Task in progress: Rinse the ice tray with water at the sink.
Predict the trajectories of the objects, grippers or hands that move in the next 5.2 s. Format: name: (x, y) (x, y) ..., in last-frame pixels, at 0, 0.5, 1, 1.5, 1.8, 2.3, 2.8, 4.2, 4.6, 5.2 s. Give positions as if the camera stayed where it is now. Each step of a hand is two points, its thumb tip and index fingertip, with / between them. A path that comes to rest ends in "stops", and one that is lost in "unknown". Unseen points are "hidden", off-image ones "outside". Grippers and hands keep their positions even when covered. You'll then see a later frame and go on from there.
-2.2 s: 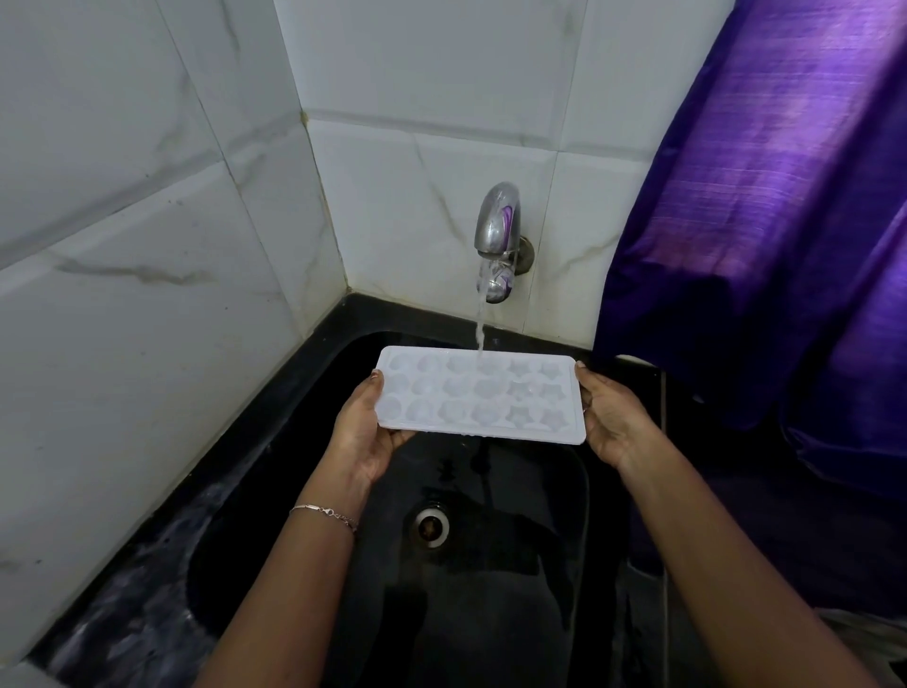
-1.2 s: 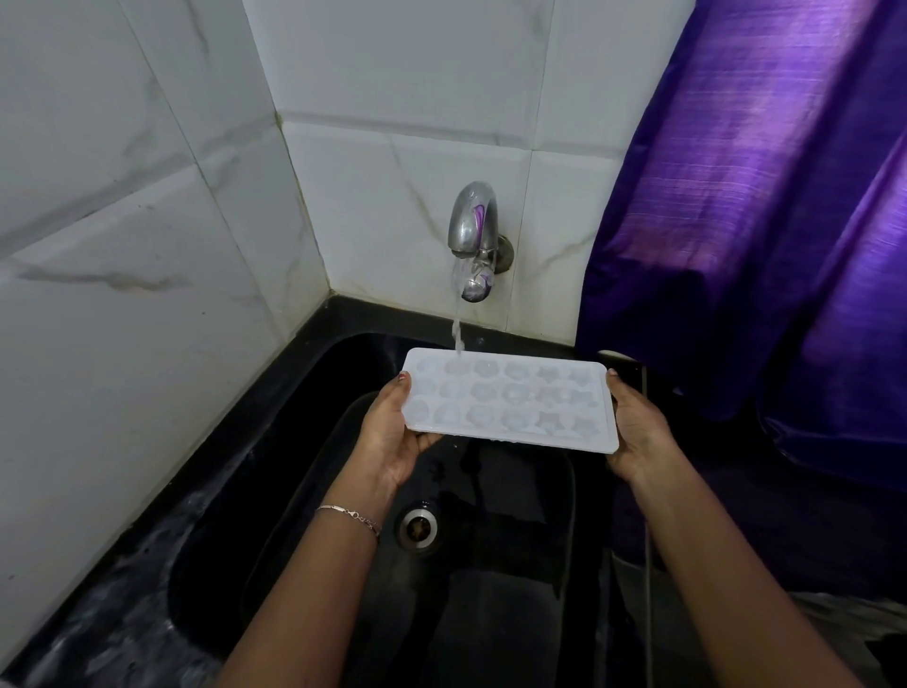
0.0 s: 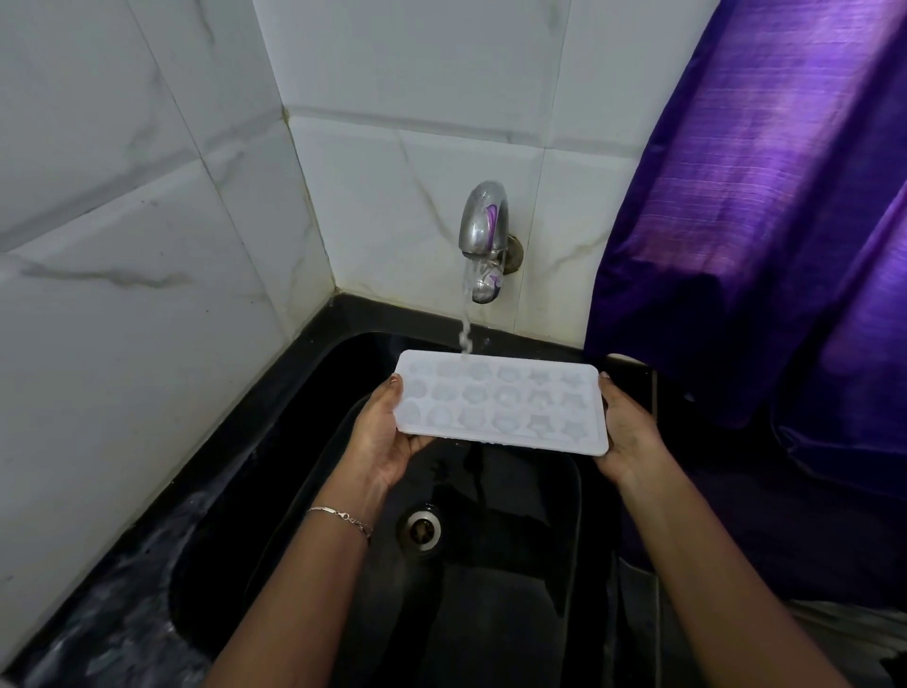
white ice cube tray: (500, 401) (415, 383) (388, 376) (412, 384) (433, 385) (465, 383) (494, 390) (445, 391) (436, 401) (438, 409)
left hand: (401, 377)/(419, 377) (319, 373)/(336, 373) (294, 371)/(309, 370) (314, 374)/(334, 373) (336, 371)/(355, 371) (372, 366)/(388, 366) (399, 367)/(414, 366) (353, 372)/(369, 368) (343, 384)/(360, 380) (344, 390)/(364, 384)
right hand: (591, 372)/(568, 380) (507, 350)/(480, 358) (472, 341)/(450, 349) (498, 351)/(475, 357) (520, 356)/(495, 364) (553, 360)/(529, 366) (578, 370)/(557, 376) (461, 269)/(469, 279) (476, 268)/(466, 278) (516, 357)/(507, 347)

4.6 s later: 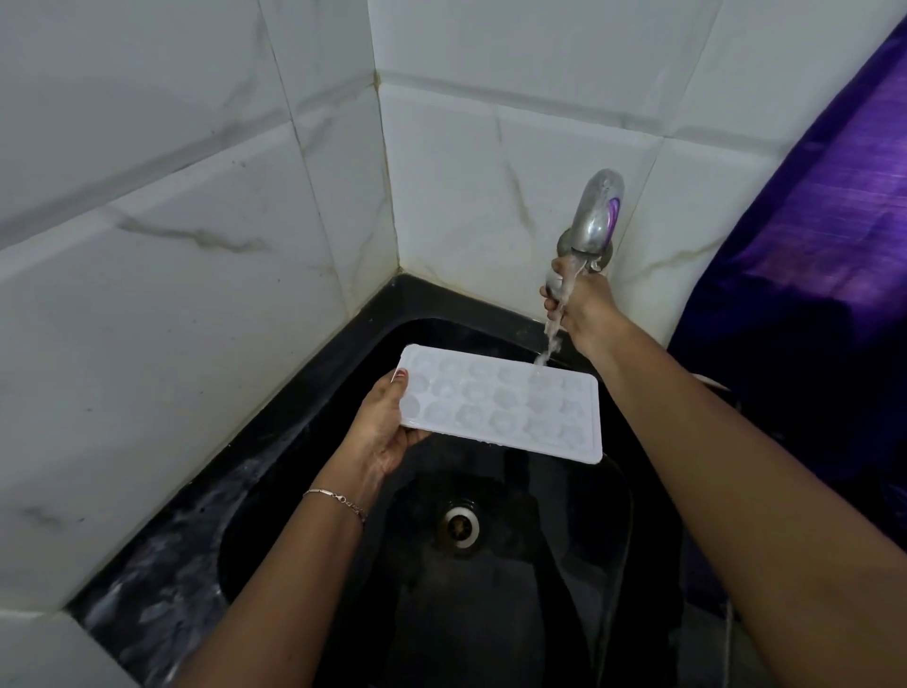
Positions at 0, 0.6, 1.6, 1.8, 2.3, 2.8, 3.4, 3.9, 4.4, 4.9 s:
white ice cube tray: (499, 401) (502, 411) (525, 500) (528, 519) (530, 522) (532, 519) (541, 523) (555, 522) (556, 528) (558, 531)
left hand: (405, 371)/(422, 369) (406, 378)/(427, 375) (409, 449)/(433, 445) (409, 465)/(434, 460) (406, 471)/(428, 461) (409, 470)/(431, 466) (418, 470)/(442, 466) (428, 466)/(449, 459) (427, 470)/(451, 466) (434, 472)/(460, 470)
right hand: (558, 264)/(545, 274) (593, 367)/(584, 355) (628, 503)/(607, 474) (630, 521)/(609, 501) (630, 521)/(611, 502) (634, 515)/(613, 498) (635, 519)/(620, 485) (602, 527)/(594, 491) (619, 520)/(595, 502) (629, 514)/(604, 502)

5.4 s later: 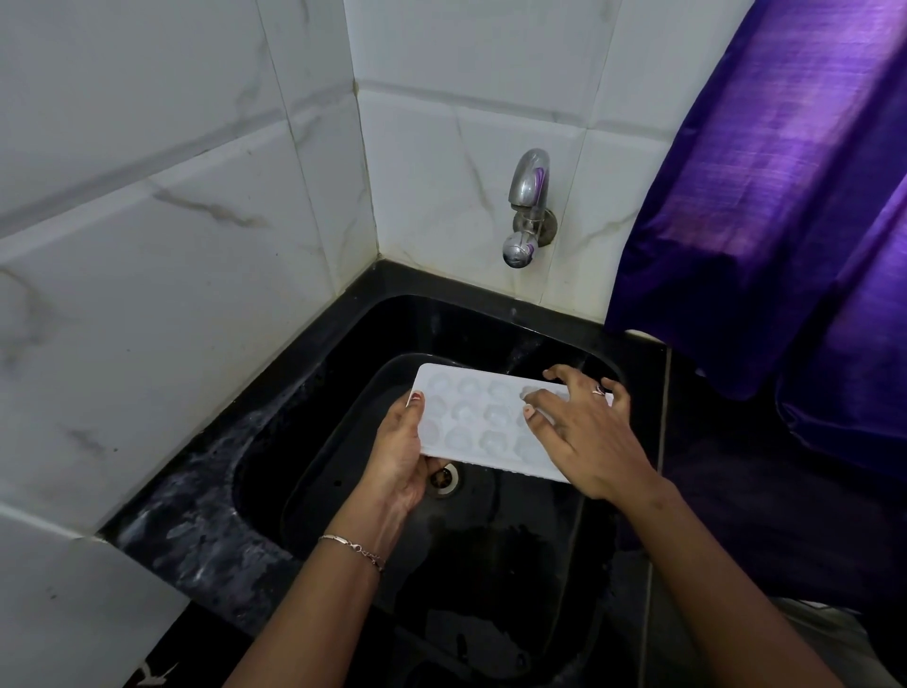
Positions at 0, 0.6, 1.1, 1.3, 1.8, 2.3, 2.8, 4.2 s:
right hand: (533, 407)/(522, 402) (534, 410)/(515, 401) (531, 413)/(516, 403) (530, 414)/(514, 400) (530, 415)/(513, 403) (528, 417)/(513, 406) (496, 401)/(489, 392) (492, 406)/(487, 400)

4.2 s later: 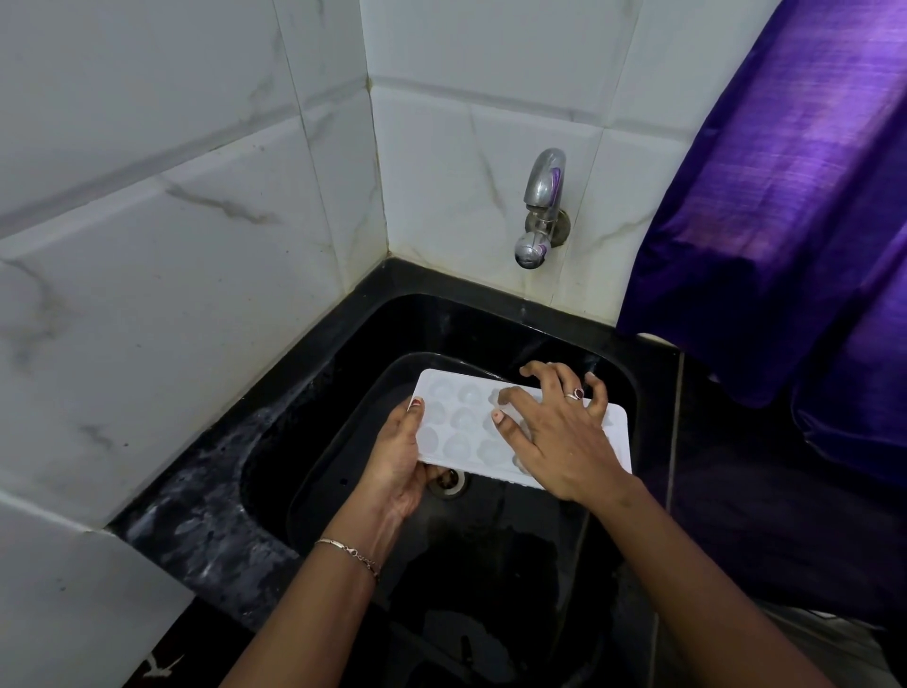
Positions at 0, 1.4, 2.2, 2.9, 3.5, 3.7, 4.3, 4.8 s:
white ice cube tray: (520, 433) (532, 430) (543, 423) (539, 415) (526, 406) (526, 410) (517, 409) (510, 410)
left hand: (421, 398)/(439, 399) (429, 401)/(452, 400) (439, 398)/(468, 399) (436, 391)/(462, 392) (423, 384)/(448, 381) (425, 386)/(449, 383) (417, 385)/(440, 382) (408, 390)/(431, 386)
right hand: (503, 410)/(497, 402) (486, 400)/(475, 392) (468, 378)/(450, 382) (461, 378)/(442, 374) (658, 435)/(624, 393) (646, 452)/(615, 404) (570, 469)/(586, 408) (568, 465)/(577, 405)

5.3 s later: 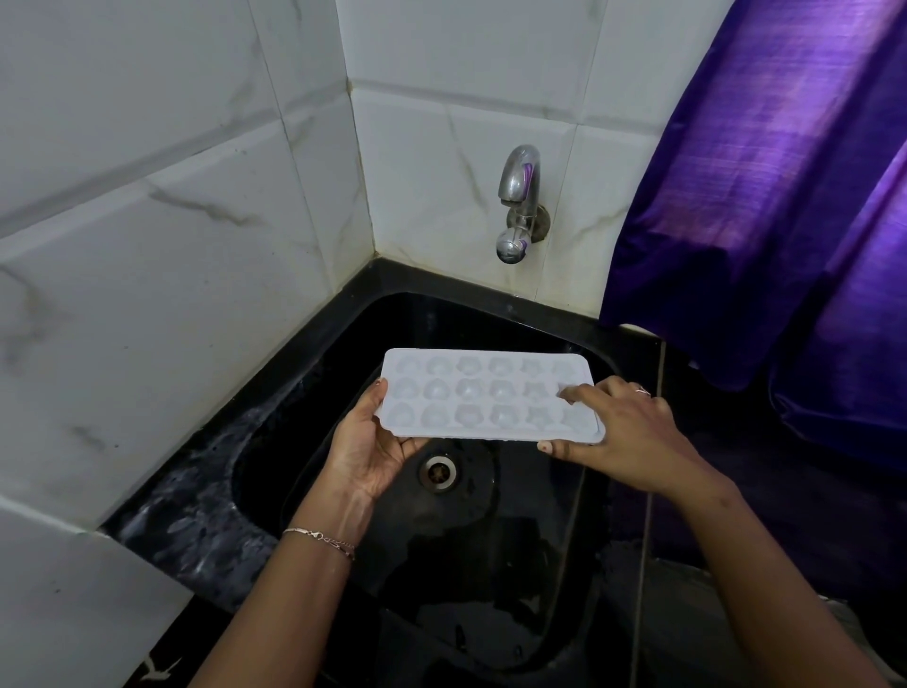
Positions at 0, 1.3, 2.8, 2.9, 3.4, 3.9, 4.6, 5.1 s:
white ice cube tray: (489, 394) (500, 407) (506, 402) (506, 403) (509, 398) (509, 402) (514, 405) (523, 397)
left hand: (389, 383)/(412, 378) (400, 393)/(423, 389) (405, 390)/(428, 386) (407, 391)/(430, 388) (408, 389)/(431, 386) (407, 388)/(433, 385) (414, 386)/(440, 385) (417, 378)/(446, 378)
right hand: (547, 444)/(555, 390) (529, 457)/(534, 410) (502, 442)/(504, 401) (502, 443)/(508, 405) (501, 438)/(508, 392) (476, 445)/(476, 401) (484, 446)/(486, 405) (449, 447)/(452, 388)

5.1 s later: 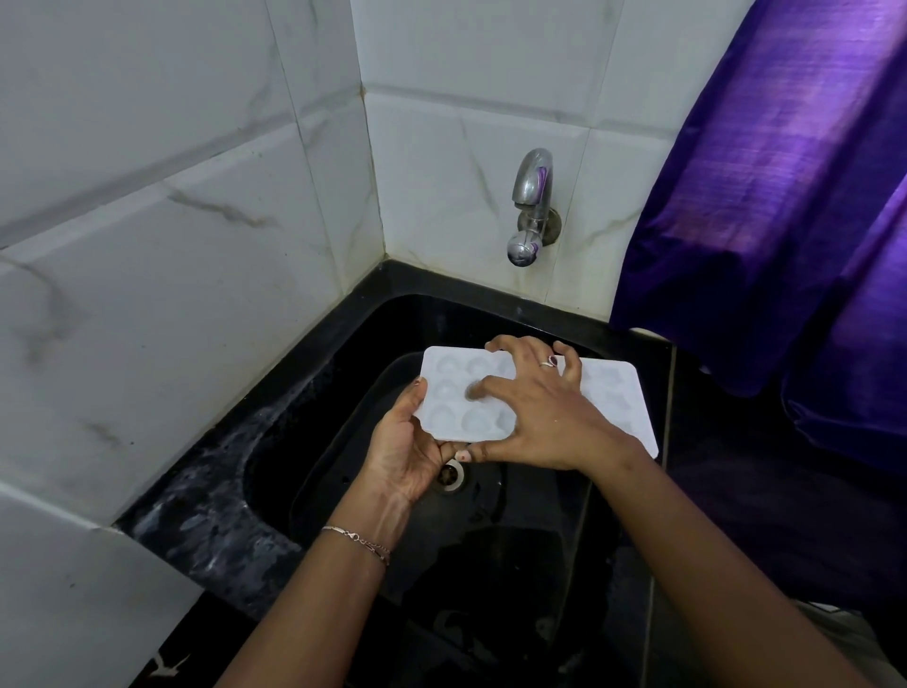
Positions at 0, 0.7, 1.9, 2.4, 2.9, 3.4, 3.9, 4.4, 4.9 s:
white ice cube tray: (534, 400) (536, 405) (545, 410) (540, 409) (502, 405) (495, 397) stops
left hand: (428, 380)/(457, 381) (431, 387)/(456, 387) (438, 388)/(465, 387) (433, 387)/(457, 382) (404, 391)/(424, 387) (394, 388)/(417, 381) stops
right hand: (461, 449)/(464, 391) (459, 445)/(468, 399) (437, 433)/(450, 399) (427, 427)/(437, 393) (545, 464)/(562, 409) (567, 446)/(573, 423) (565, 439)/(572, 423) (556, 448)/(561, 432) (530, 442)/(532, 424)

